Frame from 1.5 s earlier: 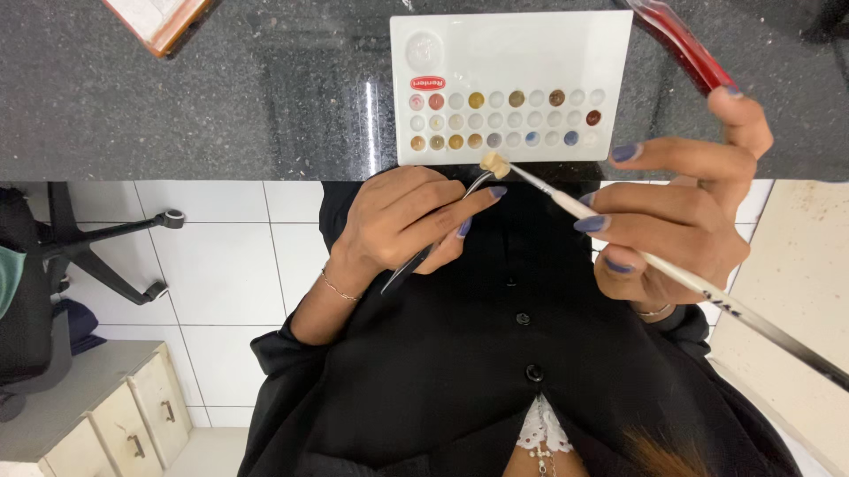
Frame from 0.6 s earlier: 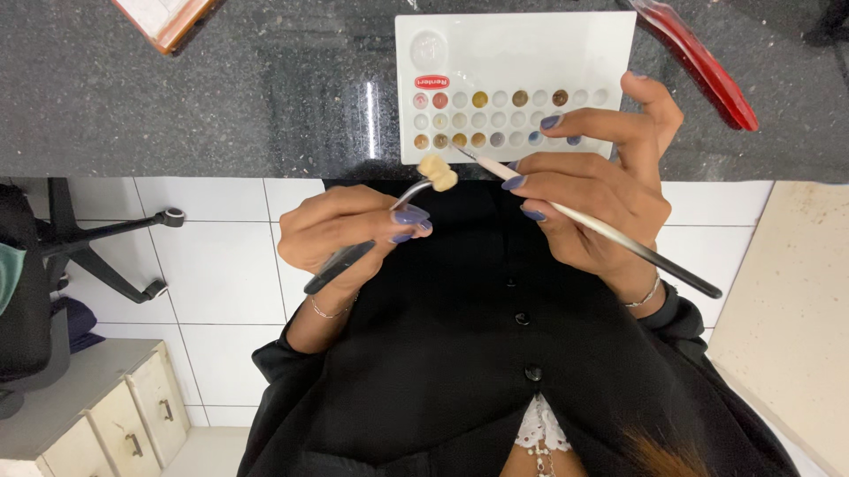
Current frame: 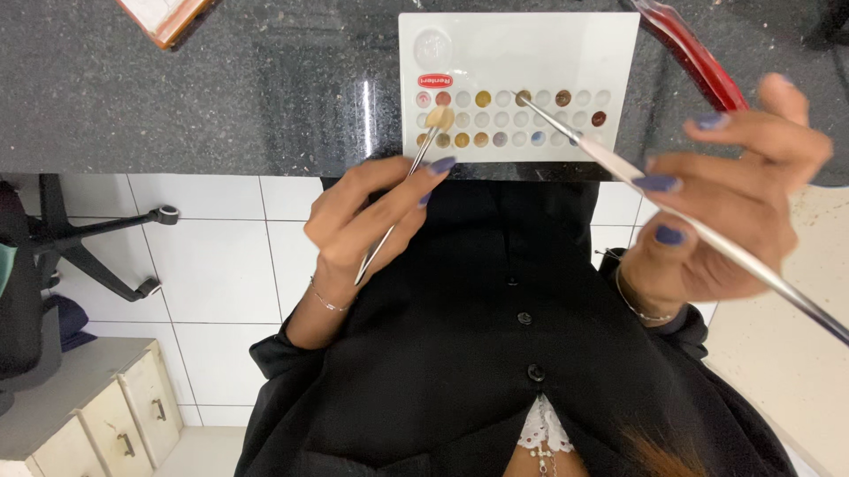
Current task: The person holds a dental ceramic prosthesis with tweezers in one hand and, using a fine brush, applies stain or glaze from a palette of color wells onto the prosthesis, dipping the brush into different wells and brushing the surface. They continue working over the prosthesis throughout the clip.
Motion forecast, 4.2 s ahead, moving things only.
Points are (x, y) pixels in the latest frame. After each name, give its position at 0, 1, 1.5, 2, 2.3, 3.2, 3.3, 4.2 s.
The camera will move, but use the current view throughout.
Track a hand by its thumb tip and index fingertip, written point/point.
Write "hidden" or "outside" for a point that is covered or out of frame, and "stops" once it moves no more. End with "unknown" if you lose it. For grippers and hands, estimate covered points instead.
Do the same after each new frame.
curved metal tweezers: (397, 205) (423, 213) (423, 214) (424, 215) (420, 217) (408, 227) (407, 228) (354, 243)
ivory ceramic dental prosthesis: (439, 118) (474, 133) (476, 136) (480, 140) (481, 144) (483, 154) (484, 157) (416, 167)
fine white-handled brush: (690, 223) (645, 261) (639, 265) (649, 269) (660, 273) (673, 270) (671, 278) (623, 220)
left hand: (417, 179)/(429, 163) (450, 187)/(468, 179) (454, 188)/(469, 180) (458, 191)/(471, 181) (447, 194)/(467, 183) (440, 202)/(456, 187) (438, 202)/(452, 189) (370, 211)/(338, 216)
right hand: (652, 216)/(642, 187) (580, 262)/(585, 230) (575, 264)/(577, 230) (584, 268)/(586, 236) (591, 260)/(591, 229) (606, 258)/(599, 229) (592, 269)/(591, 241) (542, 198)/(543, 184)

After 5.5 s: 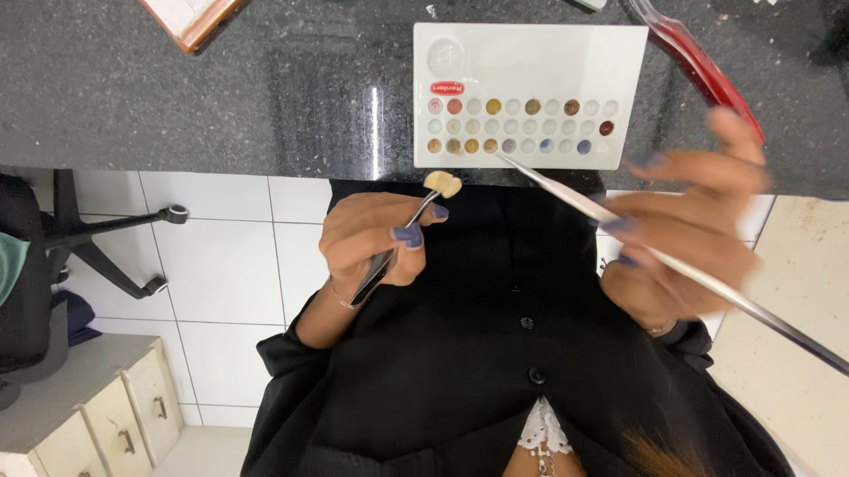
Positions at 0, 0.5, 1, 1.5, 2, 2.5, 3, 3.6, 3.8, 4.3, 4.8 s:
curved metal tweezers: (394, 245) (405, 255) (408, 257) (407, 257) (406, 259) (408, 258) (398, 255) (392, 261) stops
ivory ceramic dental prosthesis: (442, 183) (461, 197) (464, 199) (464, 198) (463, 197) (466, 196) (478, 205) (500, 263) stops
fine white-handled brush: (677, 264) (659, 297) (663, 302) (662, 308) (659, 308) (663, 318) (681, 337) (690, 355) (682, 359) (682, 358) (682, 352)
left hand: (419, 218)/(416, 230) (433, 233)/(424, 240) (435, 233)/(422, 239) (438, 233)/(419, 238) (437, 228)/(422, 240) (437, 227)/(423, 242) (431, 235)/(399, 247) (438, 258)/(403, 255) stops
right hand: (610, 248)/(608, 227) (614, 289)/(610, 263) (593, 292)/(596, 275) (590, 299)/(598, 272) (588, 301)/(594, 270) (580, 306)/(591, 275) (681, 374)/(653, 315) (693, 392)/(641, 319) (682, 405)/(631, 326) (690, 403)/(634, 323) (700, 402)/(637, 324)

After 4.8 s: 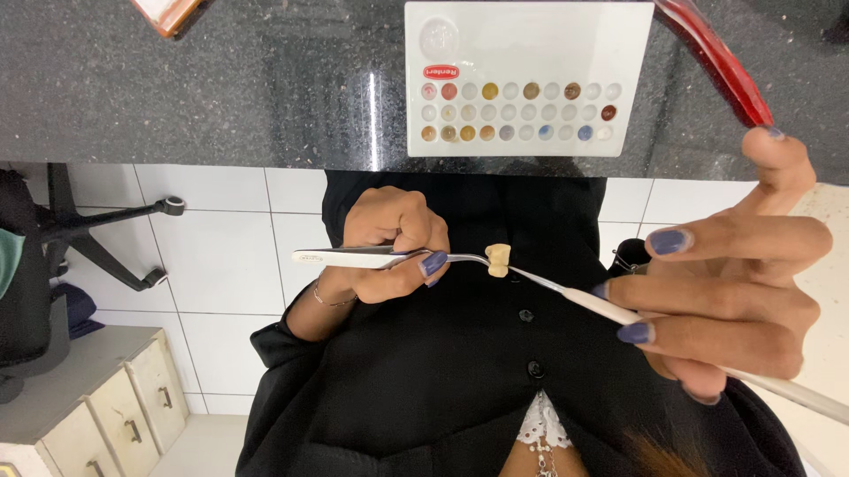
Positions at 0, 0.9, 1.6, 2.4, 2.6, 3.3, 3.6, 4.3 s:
ivory ceramic dental prosthesis: (497, 260) (498, 266) (497, 265) (483, 262) (479, 258) (480, 238) (479, 243) (482, 250)
fine white-handled brush: (685, 346) (686, 344) (684, 348) (627, 179) (627, 179) (679, 306) (672, 307) (671, 320)
left hand: (435, 253)/(398, 251) (436, 258)/(394, 258) (434, 256)/(395, 254) (424, 259)/(376, 262) (421, 255)/(372, 259) (419, 244)/(374, 252) (416, 248)/(374, 254) (422, 251)/(377, 259)
right hand: (704, 397)/(639, 316) (720, 405)/(659, 319) (733, 409)/(656, 332) (555, 167)/(538, 155) (560, 168)/(543, 153) (733, 350)/(674, 299) (684, 344)/(630, 293) (694, 362)/(636, 309)

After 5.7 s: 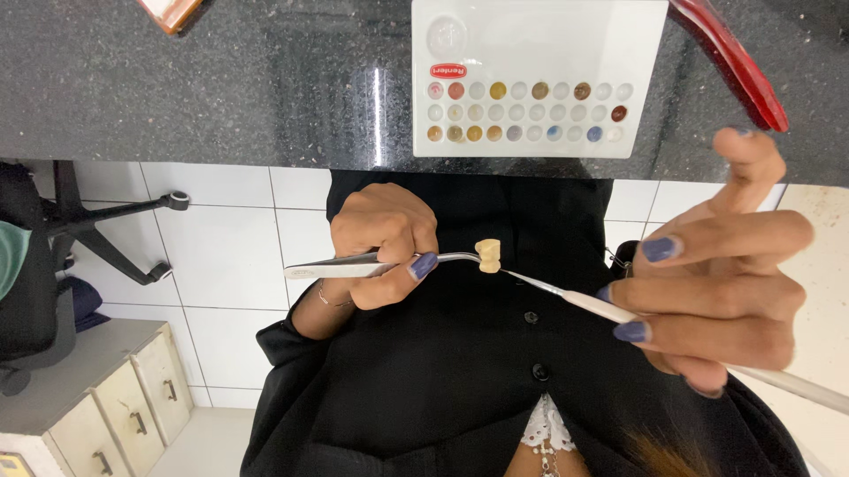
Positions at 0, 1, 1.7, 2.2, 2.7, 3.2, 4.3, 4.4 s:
curved metal tweezers: (379, 266) (373, 251) (375, 242) (378, 242) (378, 243) (378, 243) (371, 226) (372, 226)
ivory ceramic dental prosthesis: (488, 254) (481, 207) stops
fine white-handled brush: (682, 342) (670, 347) (671, 354) (674, 349) (675, 344) (676, 340) (661, 371) (639, 366)
left hand: (426, 256)/(380, 261) (422, 225)/(391, 223) (425, 221)/(394, 220) (427, 224)/(397, 221) (428, 226)/(398, 224) (428, 225)/(398, 223) (417, 211)/(396, 204) (421, 211)/(398, 203)
right hand: (719, 393)/(640, 324) (644, 371)/(614, 306) (618, 365)/(591, 301) (626, 366)/(597, 301) (634, 364)/(603, 296) (648, 374)/(611, 296) (632, 387)/(609, 324) (615, 384)/(597, 321)

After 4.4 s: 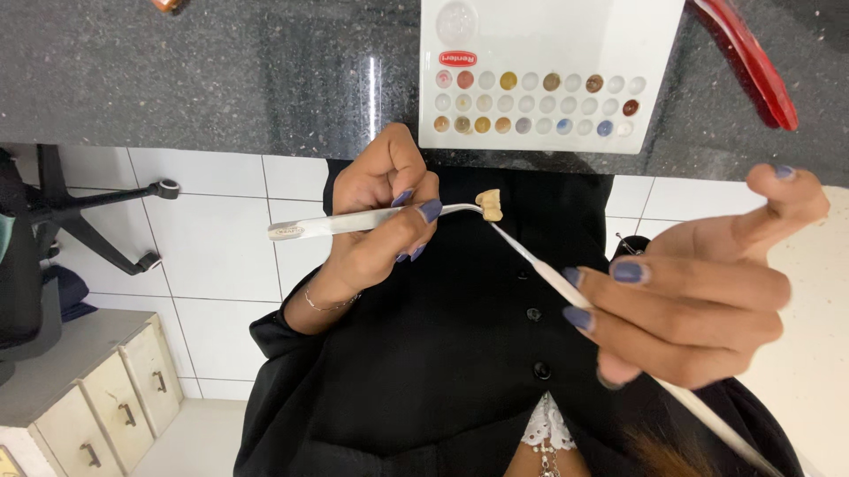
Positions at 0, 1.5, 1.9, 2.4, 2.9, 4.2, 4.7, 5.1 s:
curved metal tweezers: (373, 219) (427, 291) (425, 297) (422, 292) (417, 286) (409, 280) stops
ivory ceramic dental prosthesis: (490, 204) (523, 256) (519, 262) (514, 260) (512, 255) (530, 272) stops
fine white-handled brush: (642, 364) (724, 366) (707, 375) (702, 377) (712, 356) (716, 367) (710, 371) (718, 361)
left hand: (423, 204)/(400, 195) (465, 281)/(412, 291) (464, 279)/(410, 290) (458, 278)/(411, 285) (461, 276)/(403, 289) (464, 275)/(418, 275) stops
right hand: (618, 382)/(600, 319) (811, 440)/(760, 355) (808, 474)/(717, 389) outside/(690, 388) (794, 462)/(711, 378) (788, 464)/(693, 360) (775, 460)/(684, 357) (839, 475)/(705, 365)

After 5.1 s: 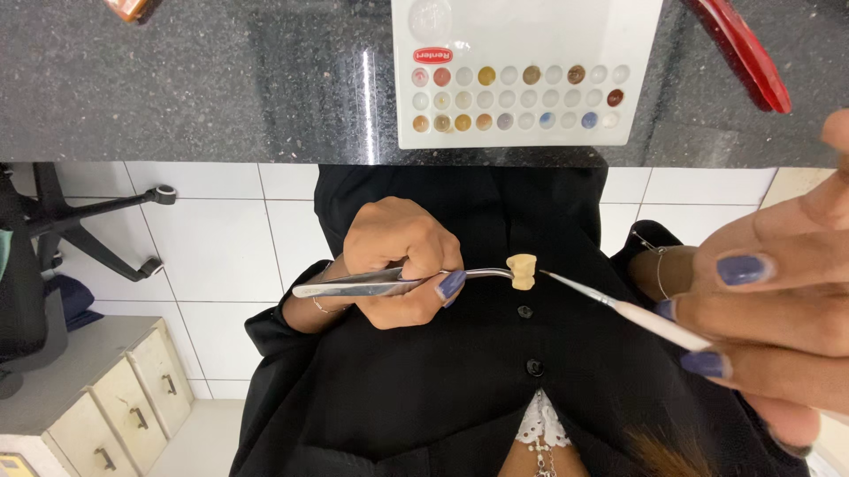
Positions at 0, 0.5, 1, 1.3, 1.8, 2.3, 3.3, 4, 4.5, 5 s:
curved metal tweezers: (399, 282) (400, 285) (397, 287) (397, 288) (436, 324) (436, 326) (436, 327) (436, 328) (429, 322) (382, 196)
ivory ceramic dental prosthesis: (521, 270) (520, 274) (520, 276) (520, 276) (535, 276) (536, 278) (537, 281) (538, 280) (533, 269) (497, 146)
fine white-handled brush: (712, 352) (712, 360) (705, 363) (705, 363) (688, 399) (703, 401) (709, 376) (702, 381) hidden hidden
left hand: (453, 276)/(408, 279) (453, 277)/(404, 279) (452, 278)/(400, 282) (454, 277)/(398, 284) (484, 298)/(445, 309) (488, 294)/(437, 311) (482, 293)/(441, 312) (482, 298)/(444, 313) (474, 307)/(462, 305) (413, 205)/(445, 167)
right hand: (835, 466)/(700, 356) (811, 476)/(697, 355) (771, 464)/(681, 364) (779, 458)/(691, 362) (694, 409)/(702, 390) (666, 383)/(677, 385) (663, 386)/(682, 387) (678, 389)/(677, 368) unknown

